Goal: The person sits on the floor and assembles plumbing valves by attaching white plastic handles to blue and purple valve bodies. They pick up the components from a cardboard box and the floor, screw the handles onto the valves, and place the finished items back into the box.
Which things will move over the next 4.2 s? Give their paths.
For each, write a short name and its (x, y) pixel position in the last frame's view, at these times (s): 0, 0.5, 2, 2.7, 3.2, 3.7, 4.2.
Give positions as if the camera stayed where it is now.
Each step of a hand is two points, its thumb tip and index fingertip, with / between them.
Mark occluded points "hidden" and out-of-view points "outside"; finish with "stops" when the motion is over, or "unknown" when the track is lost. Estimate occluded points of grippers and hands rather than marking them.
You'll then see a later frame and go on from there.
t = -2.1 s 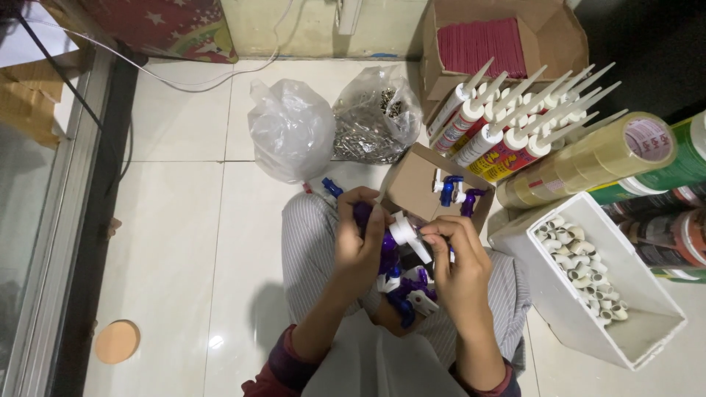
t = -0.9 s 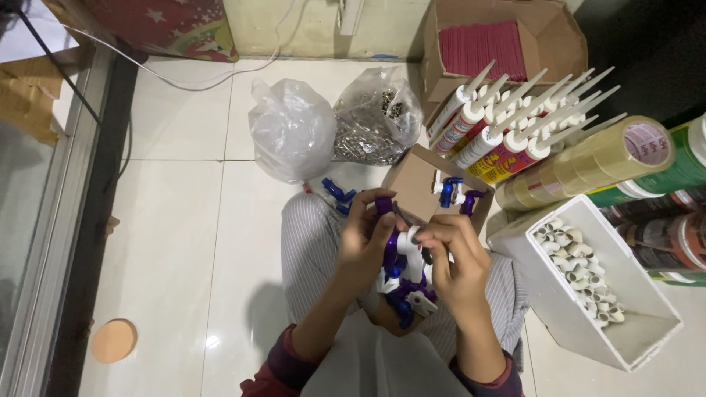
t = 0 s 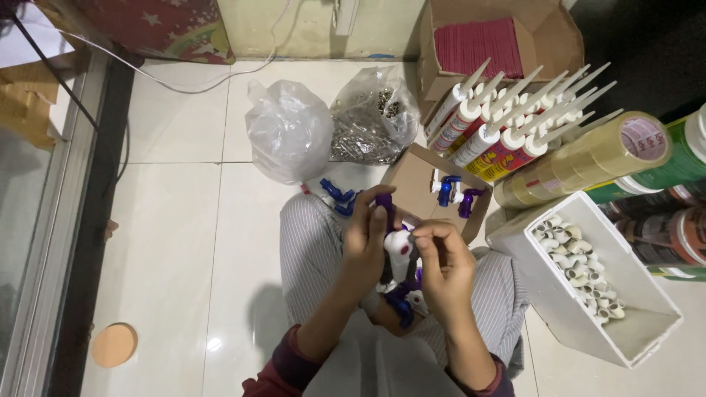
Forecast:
purple valve with white handle: (392, 230) (390, 240) (411, 231) (401, 217) (405, 226) (393, 218) (391, 208)
dark grey cloth: (415, 254) (409, 215) (437, 241) (403, 256) (403, 273) (412, 251) (415, 242)
left hand: (379, 206)/(393, 188) (369, 201)/(406, 197) (425, 258)/(420, 188) (384, 226)/(398, 199) (393, 234)/(396, 208) (374, 225)/(373, 203) (376, 211)/(374, 194)
right hand: (421, 232)/(416, 233) (400, 237)/(395, 237) (431, 223)/(433, 215) (402, 240)/(398, 236) (419, 242)/(413, 241) (434, 246)/(427, 233) (433, 237)/(432, 226)

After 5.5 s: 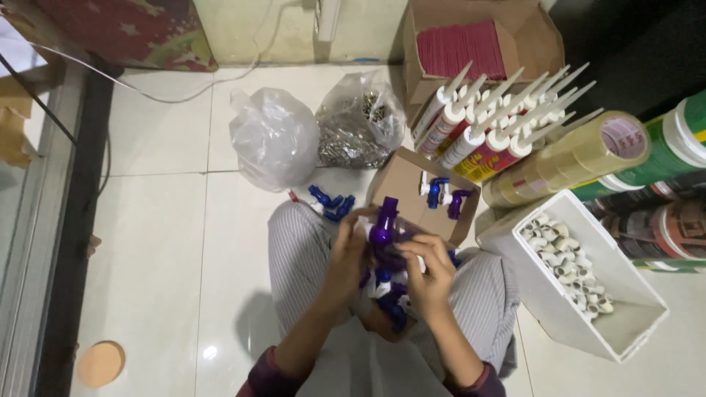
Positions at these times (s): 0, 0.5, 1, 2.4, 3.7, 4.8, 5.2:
purple valve with white handle: (382, 234) (405, 244) (410, 180) (412, 173) stops
purple valve with white handle: hidden hidden hidden (414, 228) (397, 211) (390, 216) (397, 216)
dark grey cloth: (395, 255) (395, 291) hidden (426, 258) (419, 222) (420, 223) (446, 201)
left hand: (359, 227)/(372, 212) (393, 244)/(387, 242) (404, 179)/(395, 178) (418, 232)/(411, 220) (406, 213)/(408, 184) (401, 217)/(397, 183) (402, 217)/(411, 188)
right hand: (404, 248)/(400, 248) (401, 280)/(406, 260) (411, 198)/(414, 193) (421, 254)/(429, 249) (443, 226)/(432, 214) (418, 253)/(428, 234) (438, 241)/(436, 236)

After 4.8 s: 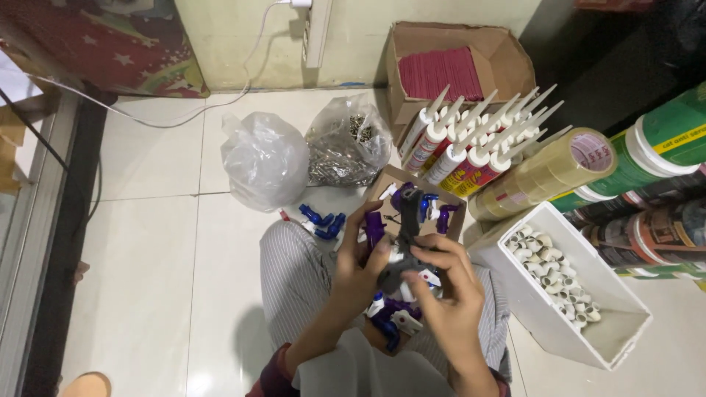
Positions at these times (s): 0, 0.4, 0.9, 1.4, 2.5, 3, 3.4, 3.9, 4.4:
dark grey cloth: (406, 243) (430, 221) (405, 230) (402, 240) (407, 233) (429, 226) (405, 240) (402, 280) (410, 282)
left hand: (388, 238)/(383, 205) (388, 238)/(397, 210) (381, 241)/(383, 208) (390, 246)/(384, 212) (380, 239)/(375, 195) (375, 223)/(385, 193) (377, 224)/(399, 206) (378, 230)/(396, 209) (370, 231)/(379, 205)
right hand: (405, 272)/(414, 253) (425, 260)/(422, 255) (414, 263)/(420, 255) (406, 281)/(401, 265) (406, 248)/(410, 240) (416, 236)/(422, 230) (396, 269)/(395, 259) (399, 261)/(400, 254) (410, 273)/(412, 273)

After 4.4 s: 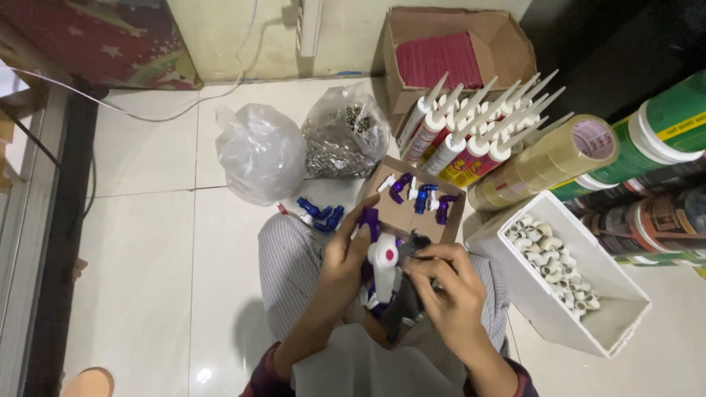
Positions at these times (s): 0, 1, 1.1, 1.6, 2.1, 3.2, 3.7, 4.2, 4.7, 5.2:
purple valve with white handle: (376, 243) (355, 231) (362, 230) (362, 259) (385, 252) (376, 237) (365, 238) (372, 239) (369, 243) (401, 259)
dark grey cloth: (408, 276) (405, 297) (412, 288) (395, 281) (397, 277) (391, 275) (389, 266) (415, 242) (414, 284) (445, 241)
left hand: (366, 225)/(376, 198) (359, 222)/(346, 200) (361, 220)/(352, 196) (371, 250)/(409, 218) (368, 231)/(396, 204) (325, 227)/(366, 209) (313, 237)/(351, 216) (363, 235)/(352, 226) (367, 250)/(349, 235) (418, 282)/(403, 252)
right hand: (408, 267)/(409, 266) (411, 277)/(417, 274) (430, 267)/(431, 262) (403, 243)/(406, 237) (396, 254)/(397, 249) (401, 239)/(405, 232) (401, 246)/(396, 246) (406, 237)/(399, 228) (404, 292)/(413, 304) (428, 255)/(434, 252)

